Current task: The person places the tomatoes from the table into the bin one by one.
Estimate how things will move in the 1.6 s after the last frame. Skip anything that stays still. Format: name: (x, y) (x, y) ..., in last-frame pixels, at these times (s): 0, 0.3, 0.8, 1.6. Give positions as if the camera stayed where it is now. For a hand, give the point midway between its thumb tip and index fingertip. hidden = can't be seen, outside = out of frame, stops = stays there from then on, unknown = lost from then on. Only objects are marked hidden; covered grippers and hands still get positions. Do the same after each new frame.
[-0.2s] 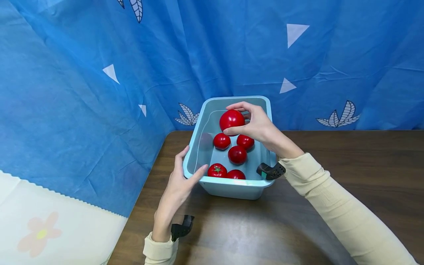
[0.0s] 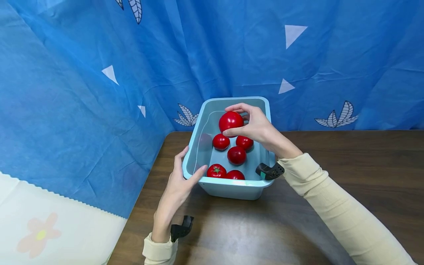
red tomato: (231, 123) (230, 126) (220, 163) (220, 163)
right hand: (227, 122) (226, 123) (228, 124) (275, 140)

